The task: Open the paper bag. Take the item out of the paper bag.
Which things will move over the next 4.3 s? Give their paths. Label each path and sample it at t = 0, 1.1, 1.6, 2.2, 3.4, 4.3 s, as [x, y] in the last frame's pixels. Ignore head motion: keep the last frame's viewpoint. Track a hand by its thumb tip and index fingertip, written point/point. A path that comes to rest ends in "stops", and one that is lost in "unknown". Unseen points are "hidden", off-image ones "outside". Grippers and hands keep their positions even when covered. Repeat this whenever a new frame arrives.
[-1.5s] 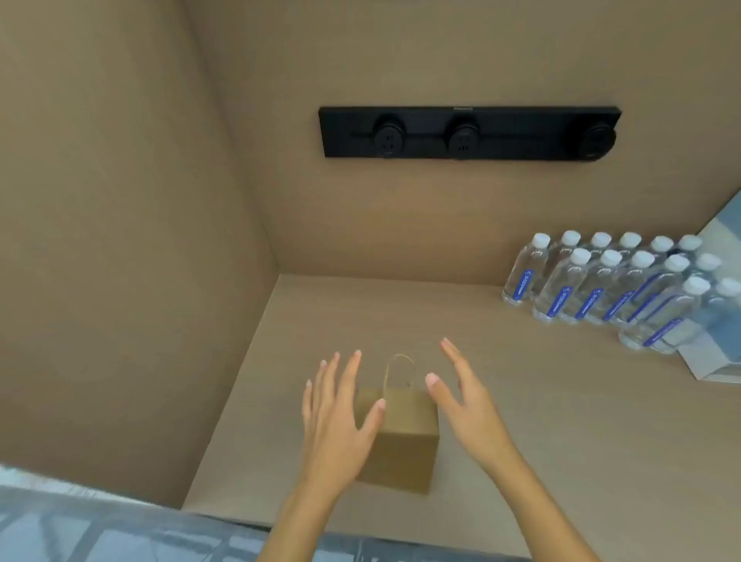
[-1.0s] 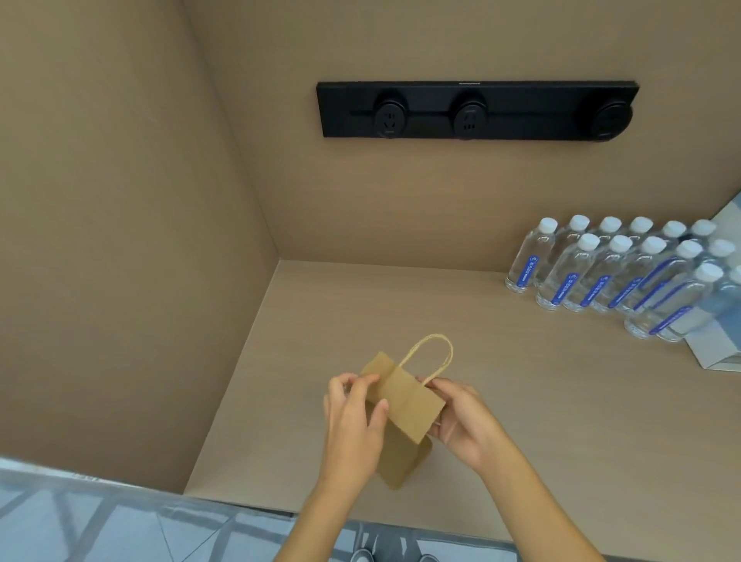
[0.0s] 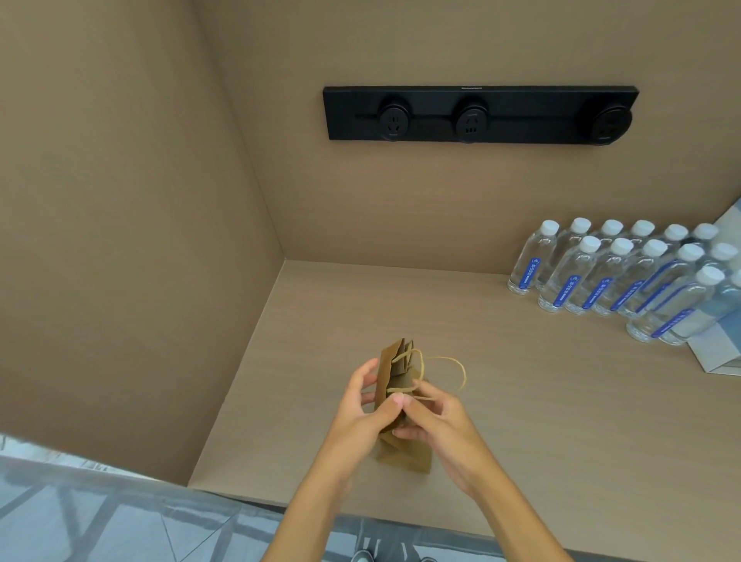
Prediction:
brown paper bag with handles: [402, 408] [402, 425] [401, 423] [402, 430] [425, 434] [416, 414]
left hand: [404, 396]/[383, 358] [364, 374]/[348, 376] [353, 392]/[372, 395] [350, 447]/[363, 377] [372, 458]/[384, 382] [371, 442]/[380, 373]
right hand: [398, 393]/[387, 378] [426, 468]/[415, 404] [424, 422]/[443, 442] [435, 434]/[418, 404] [401, 450]/[397, 441] [435, 423]/[447, 438]

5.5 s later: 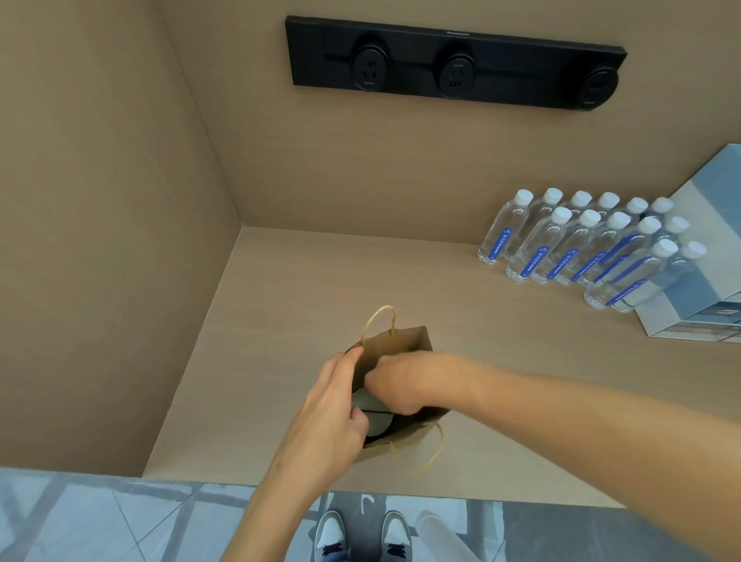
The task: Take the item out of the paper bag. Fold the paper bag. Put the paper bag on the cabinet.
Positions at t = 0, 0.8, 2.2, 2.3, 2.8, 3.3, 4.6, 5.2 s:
brown paper bag with handles: [396, 390] [392, 399] [390, 410] [389, 411] [386, 412] [533, 449] outside outside
blue and white paper cup: [373, 411] [385, 401] hidden hidden hidden hidden hidden hidden
left hand: [353, 404]/[361, 343] [375, 423]/[361, 359] [377, 414]/[369, 379] [376, 415]/[370, 380] [358, 403]/[346, 411] [500, 415]/[495, 421] outside outside
right hand: [397, 394]/[397, 397] [415, 421]/[429, 338] [410, 412]/[412, 377] [410, 414]/[412, 380] [416, 401]/[416, 396] [579, 448]/[586, 451] outside outside

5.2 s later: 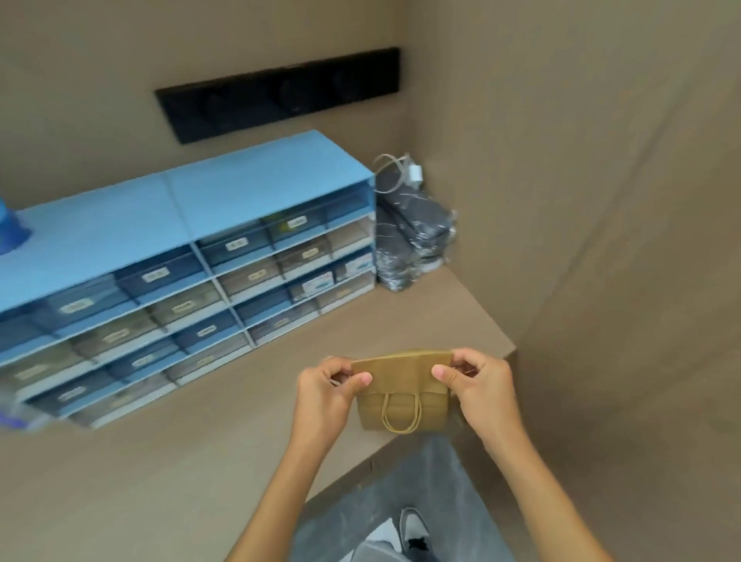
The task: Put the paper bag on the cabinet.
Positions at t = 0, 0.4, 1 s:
brown paper bag with handles: [403, 390] [332, 362] [314, 367]
left hand: [369, 377]/[360, 382] [302, 364]/[297, 366] [286, 374]/[282, 375]
right hand: [433, 372]/[440, 374] [353, 337]/[357, 338] [337, 347]/[335, 342]

